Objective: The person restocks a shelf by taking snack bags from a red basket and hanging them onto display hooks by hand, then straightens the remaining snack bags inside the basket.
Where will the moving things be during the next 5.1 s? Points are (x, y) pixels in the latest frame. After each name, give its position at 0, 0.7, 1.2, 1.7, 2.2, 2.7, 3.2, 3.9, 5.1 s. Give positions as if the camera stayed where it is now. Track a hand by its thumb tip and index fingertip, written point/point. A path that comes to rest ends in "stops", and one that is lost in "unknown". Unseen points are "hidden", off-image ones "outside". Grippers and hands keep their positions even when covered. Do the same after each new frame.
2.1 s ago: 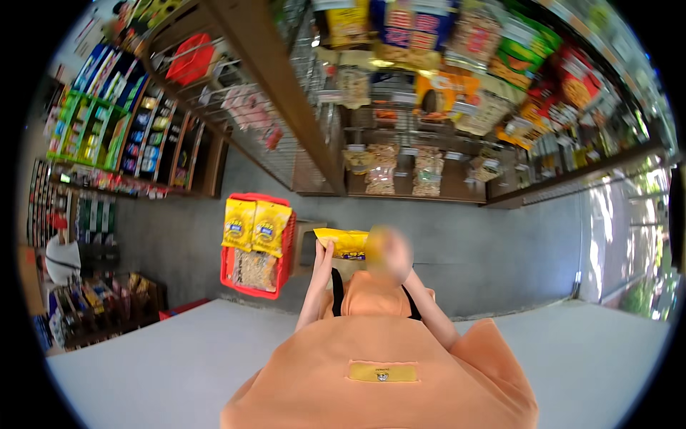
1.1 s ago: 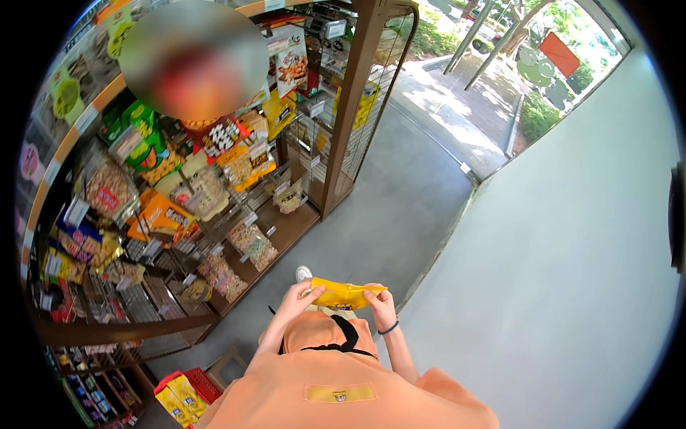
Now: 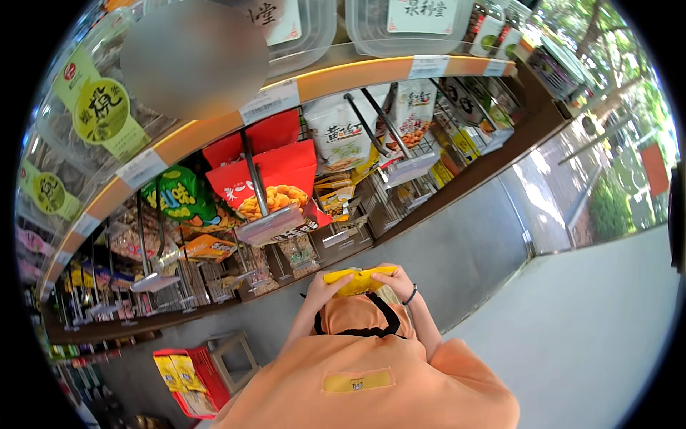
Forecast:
yellow snack bag: (358, 281) (398, 232) (402, 212) (403, 206) (403, 204) (382, 179) (375, 169) stops
left hand: (350, 277)/(350, 275) (385, 228)/(381, 226) (390, 208)/(386, 207) (391, 202)/(386, 204) (392, 198)/(387, 197) (372, 176)/(359, 174) (359, 165)/(349, 163) (382, 215)/(362, 206) (337, 399)/(328, 399)
right hand: (374, 276)/(369, 273) (400, 226)/(396, 222) (399, 203)/(397, 200) (402, 198)/(399, 194) (404, 192)/(401, 190) (387, 167)/(386, 163) (381, 156)/(381, 148) (383, 197)/(392, 181) (350, 310)/(353, 308)

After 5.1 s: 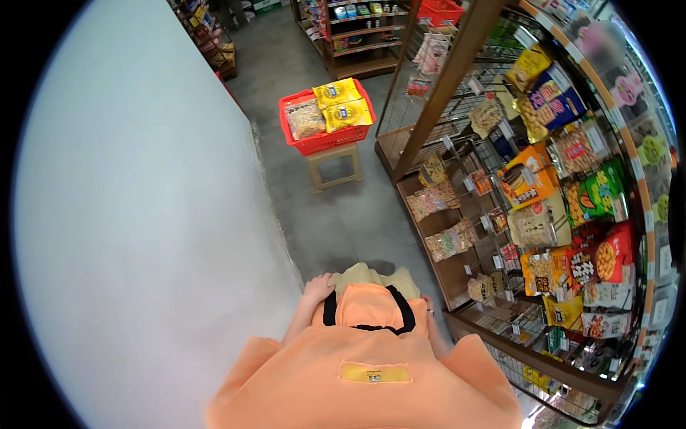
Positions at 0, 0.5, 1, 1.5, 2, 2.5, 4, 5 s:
yellow snack bag: (346, 115) (346, 115) (346, 115) (346, 115) (346, 115) (345, 116) (400, 148) (428, 329)
left hand: (334, 286)/(330, 275) (311, 272)/(307, 267) (318, 198)/(315, 194) (322, 172)/(322, 168) (328, 132)/(326, 137) (327, 136)/(324, 141) (382, 156)/(391, 159) (420, 305)/(419, 307)
right hand: (414, 296)/(412, 298) (400, 273)/(401, 278) (391, 225)/(391, 226) (377, 199)/(376, 198) (371, 174)/(369, 176) (359, 140)/(361, 143) (394, 193)/(395, 197) (402, 324)/(408, 322)

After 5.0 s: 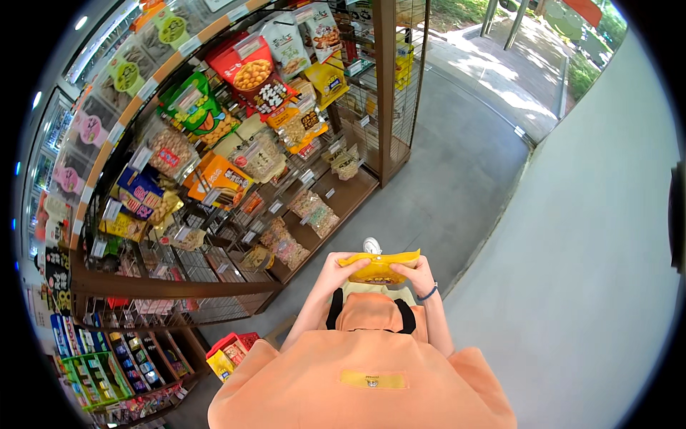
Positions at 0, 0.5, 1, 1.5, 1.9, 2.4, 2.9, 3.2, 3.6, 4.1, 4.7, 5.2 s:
yellow snack bag: (378, 267) (372, 178) (363, 135) (355, 100) (352, 91) (351, 90) (343, 88) (340, 87) (338, 88) stops
left hand: (367, 262)/(370, 259) (363, 183)/(367, 186) (352, 133)/(359, 139) (350, 97)/(350, 102) (350, 88)/(346, 89) (347, 86)/(344, 88) (336, 84)/(333, 87) (331, 86)/(325, 90) (329, 84)/(324, 87) (327, 83)/(320, 85) (345, 97)/(319, 100) (367, 233)/(357, 230)
right hand: (393, 267)/(390, 260) (387, 182)/(385, 182) (376, 132)/(373, 133) (363, 100)/(361, 101) (361, 94)/(358, 93) (358, 91)/(355, 90) (345, 85)/(344, 86) (339, 85)/(337, 84) (335, 82)/(333, 81) (333, 82)/(331, 81) (343, 85)/(347, 77) (376, 184)/(376, 178)

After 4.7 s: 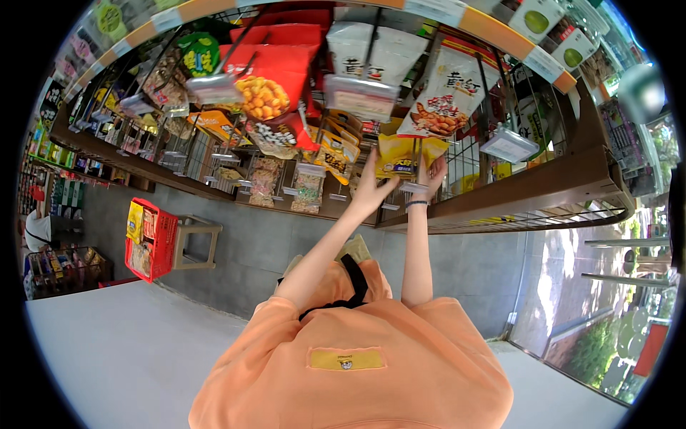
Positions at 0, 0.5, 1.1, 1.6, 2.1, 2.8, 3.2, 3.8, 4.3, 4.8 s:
yellow snack bag: (135, 221) (135, 221) (135, 221) (135, 221) (135, 221) (135, 221) (138, 221) (144, 225) (130, 230) (142, 246)
left hand: (396, 179)/(376, 149) (287, 277)/(289, 262) (264, 336)/(266, 333) (228, 322)/(231, 321) (173, 274)/(176, 272) (147, 247)/(148, 246) (135, 229)/(134, 229) (141, 221)/(142, 222) (125, 225)/(130, 224) (140, 240)/(146, 238)
right hand: (419, 158)/(437, 153) (353, 243)/(360, 237) (286, 240)/(287, 238) (243, 239)/(244, 238) (222, 235)/(225, 234) (191, 233)/(193, 234) (158, 222)/(163, 222) (150, 222)/(158, 221) (140, 227)/(145, 226) (152, 249)/(154, 246)

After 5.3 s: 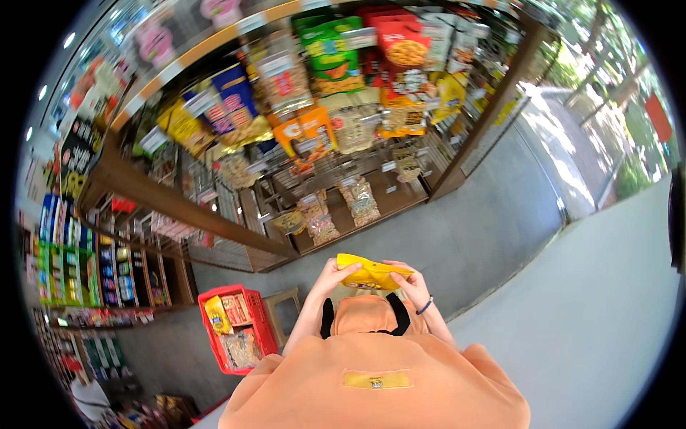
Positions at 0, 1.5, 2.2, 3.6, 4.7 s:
yellow snack bag: (372, 273) (459, 152) (460, 120) (448, 97) (451, 100)
left hand: (357, 266)/(361, 264) (456, 142)/(453, 143) (458, 111)/(455, 112) (445, 89)/(437, 88) (450, 209)/(441, 204)
right hand: (393, 274)/(387, 266) (464, 147)/(462, 147) (462, 119)/(461, 115) (448, 90)/(446, 90) (438, 190)/(435, 187)

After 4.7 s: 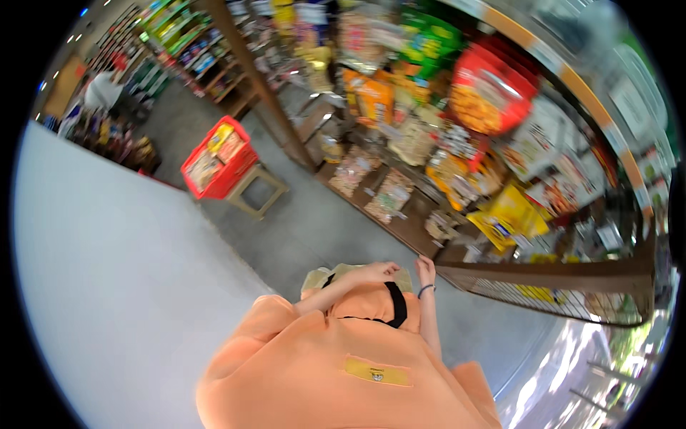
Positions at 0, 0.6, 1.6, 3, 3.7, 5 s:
yellow snack bag: (220, 137) (220, 137) (220, 137) (219, 140) (203, 130) (288, 283)
left hand: (396, 280)/(401, 269) (276, 307)/(276, 309) (234, 234)/(237, 235) (224, 155)/(221, 164) (213, 153)/(208, 152) (311, 263)/(317, 265)
right hand: (421, 261)/(424, 257) (355, 245)/(354, 243) (307, 189)/(308, 189) (237, 143)/(241, 144) (219, 140)/(220, 141) (317, 300)/(321, 296)

